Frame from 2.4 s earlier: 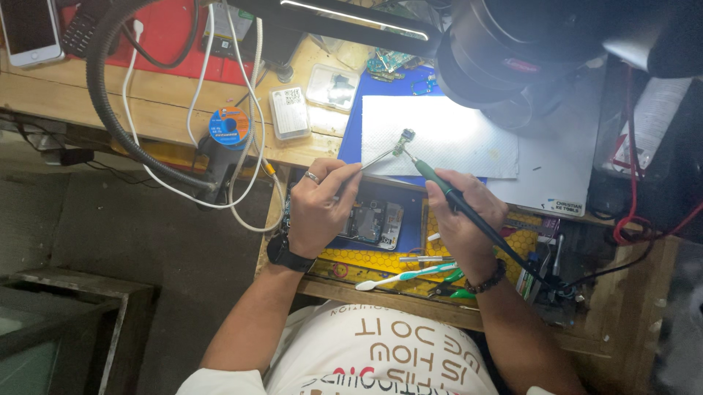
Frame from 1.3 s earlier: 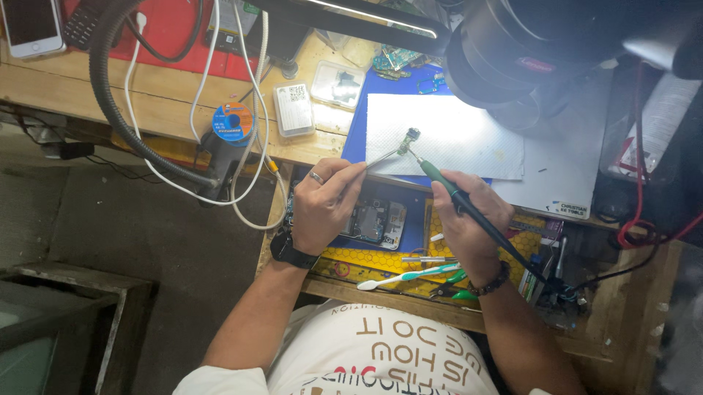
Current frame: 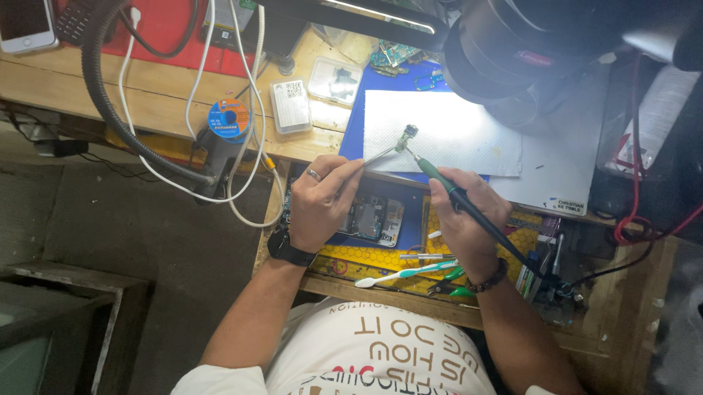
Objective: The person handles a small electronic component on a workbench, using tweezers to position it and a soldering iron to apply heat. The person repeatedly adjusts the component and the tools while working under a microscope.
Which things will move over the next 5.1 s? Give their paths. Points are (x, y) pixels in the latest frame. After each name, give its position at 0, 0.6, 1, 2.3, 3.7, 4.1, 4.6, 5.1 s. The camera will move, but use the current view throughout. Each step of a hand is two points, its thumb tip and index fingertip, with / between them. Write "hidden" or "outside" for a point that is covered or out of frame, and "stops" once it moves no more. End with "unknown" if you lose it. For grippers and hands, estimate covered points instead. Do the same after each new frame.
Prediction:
green and black soldering iron: (469, 206) (467, 205) (467, 206) (476, 202) (493, 200) (494, 201) (493, 201) (486, 204)
curved metal tweezers: (368, 161) (368, 161) (368, 162) (366, 152) (414, 126) (401, 123) (407, 121) (401, 132)
left hand: (358, 172)/(359, 160) (358, 173)/(360, 160) (358, 172)/(359, 160) (353, 166)/(353, 155) (400, 152)/(413, 124) (411, 154)/(394, 123) (396, 147)/(395, 128) (395, 152)/(389, 141)
right hand: (433, 181)/(442, 170) (435, 179)/(441, 171) (435, 180)/(442, 171) (446, 180)/(453, 170) (462, 174)/(471, 166) (463, 174)/(472, 166) (463, 175)/(471, 167) (454, 177)/(462, 169)

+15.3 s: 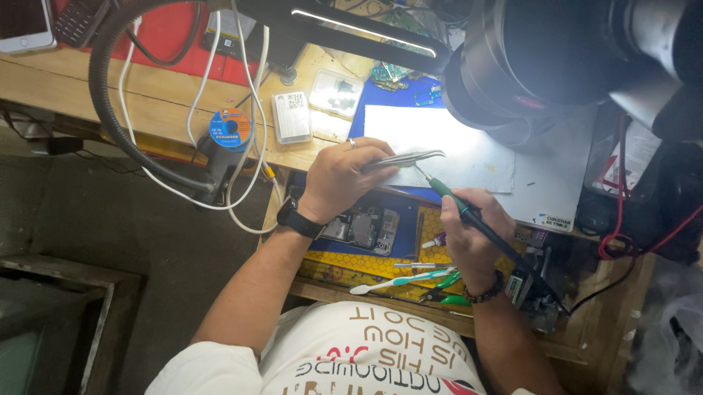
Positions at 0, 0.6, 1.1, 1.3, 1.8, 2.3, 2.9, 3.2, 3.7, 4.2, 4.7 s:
green and black soldering iron: (481, 225) (458, 237) (453, 236) (452, 237) (445, 238) (444, 239) (441, 238) (442, 239) (442, 239) (444, 241) (465, 234)
right hand: (446, 198)/(458, 193) (426, 203)/(438, 197) (419, 206)/(430, 197) (419, 206)/(428, 197) (415, 208)/(426, 199) (414, 208)/(425, 199) (413, 209)/(424, 200) (413, 208)/(424, 200) (414, 209)/(425, 200) (417, 209)/(426, 201) (433, 201)/(443, 196)

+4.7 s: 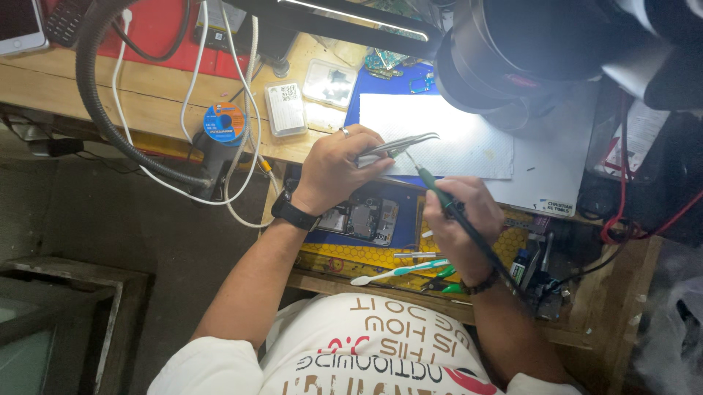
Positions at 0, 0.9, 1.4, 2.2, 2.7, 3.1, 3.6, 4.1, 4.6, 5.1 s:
green and black soldering iron: (465, 222) (475, 213) (475, 213) (475, 214) (475, 214) (476, 214) (476, 213) (476, 213) (480, 209) (474, 209)
curved metal tweezers: (397, 144) (396, 148) (395, 146) (396, 148) (395, 146) (397, 145) (396, 146) (396, 146) (389, 126) (401, 118)
left hand: (389, 161)/(381, 154) (386, 159)/(380, 154) (386, 159)/(378, 155) (386, 159)/(378, 155) (386, 158)/(378, 155) (386, 158)/(377, 155) (386, 158)/(378, 155) (385, 159)/(377, 155) (383, 145)/(374, 139) (407, 158)/(380, 138)
right hand: (432, 189)/(441, 183) (443, 186)/(453, 183) (441, 187)/(453, 183) (443, 187)/(453, 182) (444, 187)/(453, 183) (444, 188)/(453, 184) (444, 189)/(453, 184) (444, 187)/(453, 183) (445, 182)/(455, 174) (444, 184)/(452, 173)

